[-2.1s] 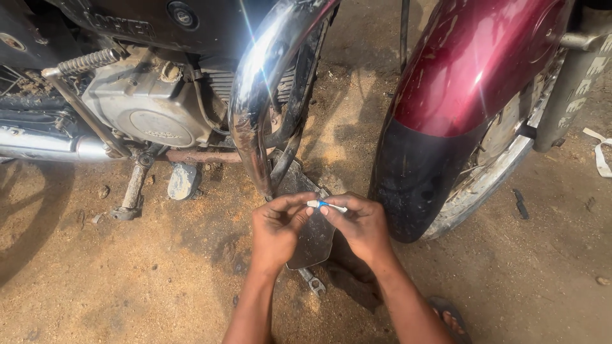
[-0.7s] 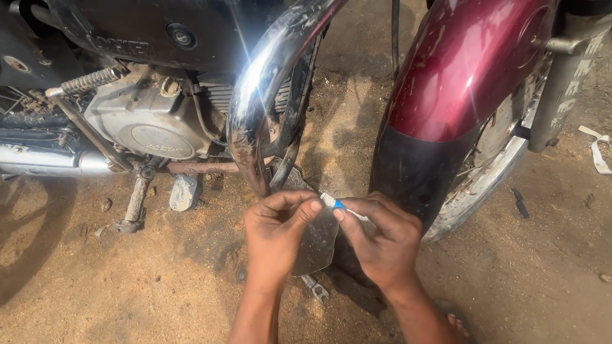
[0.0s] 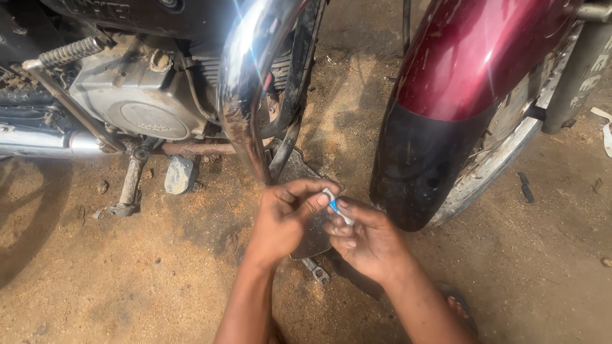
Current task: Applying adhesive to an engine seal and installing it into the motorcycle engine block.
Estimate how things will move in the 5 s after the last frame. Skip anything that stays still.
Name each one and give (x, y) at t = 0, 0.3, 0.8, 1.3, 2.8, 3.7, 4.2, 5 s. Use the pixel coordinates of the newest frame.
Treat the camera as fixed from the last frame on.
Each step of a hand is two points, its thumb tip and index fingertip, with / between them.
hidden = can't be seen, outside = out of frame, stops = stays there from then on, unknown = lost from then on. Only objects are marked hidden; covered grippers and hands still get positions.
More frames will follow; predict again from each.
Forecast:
small blue and white adhesive tube: (335, 206) (298, 224) stops
metal socket wrench: (316, 270) (316, 270) (298, 264) (295, 259) (323, 68) (337, 53) (335, 9) (329, 63)
left hand: (323, 198)/(329, 186) (252, 259)/(244, 227) (195, 317)/(189, 259) (221, 303)/(206, 243) (205, 219)/(187, 194) (198, 217)/(185, 189) (200, 217)/(180, 192) (194, 222)/(177, 200)
right hand: (345, 206)/(336, 207) (318, 226)/(322, 219) (306, 268)/(309, 264) (289, 287)/(288, 285) (296, 92)/(310, 72) (314, 83)/(306, 72) (325, 27)/(310, 47) (298, 83)/(298, 73)

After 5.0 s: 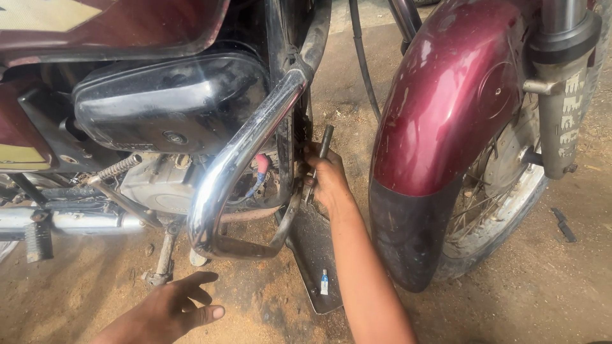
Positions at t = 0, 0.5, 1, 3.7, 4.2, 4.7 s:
left hand: (222, 307)/(210, 280) (223, 314)/(210, 280) (209, 323)/(205, 277) unknown
right hand: (305, 158)/(305, 149) (309, 154)/(303, 159) (305, 160)/(301, 155) (302, 160)/(300, 144) (307, 165)/(301, 167) (313, 152)/(318, 165)

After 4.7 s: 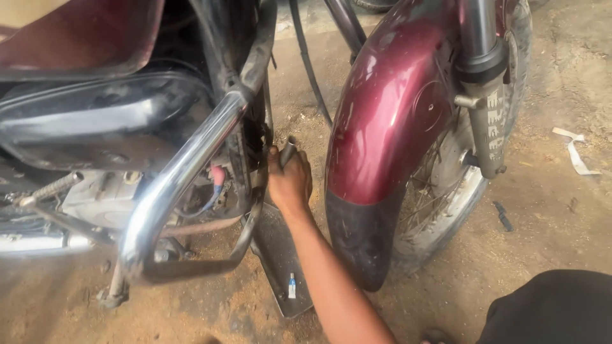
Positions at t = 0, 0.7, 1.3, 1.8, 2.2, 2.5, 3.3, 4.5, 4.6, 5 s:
metal socket wrench: (286, 156) (282, 190) (276, 185) (280, 176) (291, 121) (289, 112) (284, 188) (283, 175) stops
right hand: (274, 149)/(280, 161) (272, 191)/(274, 175) (266, 187)/(266, 176) (262, 177)/(272, 165) (290, 120)/(286, 120) (287, 102)/(287, 115) (277, 190)/(283, 183) (278, 179)/(284, 169) (277, 180)/(282, 170) (271, 180)/(279, 166)

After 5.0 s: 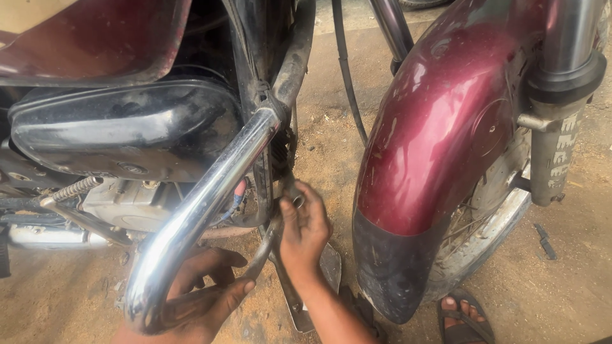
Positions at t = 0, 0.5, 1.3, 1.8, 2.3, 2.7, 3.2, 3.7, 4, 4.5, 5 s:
metal socket wrench: (294, 193) (312, 130) (289, 203) (299, 172) (291, 202) (291, 207) (302, 192) (296, 183) (289, 178) (290, 173) (298, 162)
left hand: (242, 281)/(232, 265) (245, 298)/(233, 281) unknown
right hand: (285, 201)/(295, 184) (316, 126)/(309, 127) (287, 211)/(291, 194) (302, 178)/(303, 168) (287, 216)/(293, 196) (287, 216)/(292, 195) (296, 195)/(301, 178) (329, 170)/(306, 189) (324, 153)/(305, 182) (328, 152)/(312, 179) (340, 111)/(331, 140)

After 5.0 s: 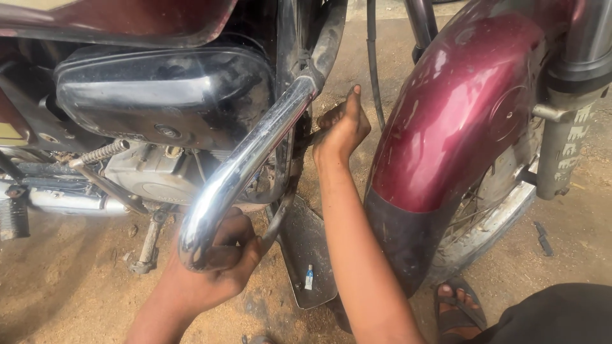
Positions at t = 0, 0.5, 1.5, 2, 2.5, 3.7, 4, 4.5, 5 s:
left hand: (256, 244)/(240, 250) (255, 245)/(240, 250) (269, 216)/(247, 237) (263, 223)/(250, 235) (265, 228)/(255, 236) (243, 199)/(245, 220) (238, 213)/(239, 227) (240, 218)/(238, 234) (249, 208)/(247, 223)
right hand: (360, 88)/(349, 116) (360, 82)/(350, 106) (350, 62)/(337, 66) (346, 101)/(334, 103) (332, 67)/(318, 72) (332, 68)/(312, 70) (334, 57)/(312, 66) (328, 53)/(308, 65) (331, 75)/(320, 84)

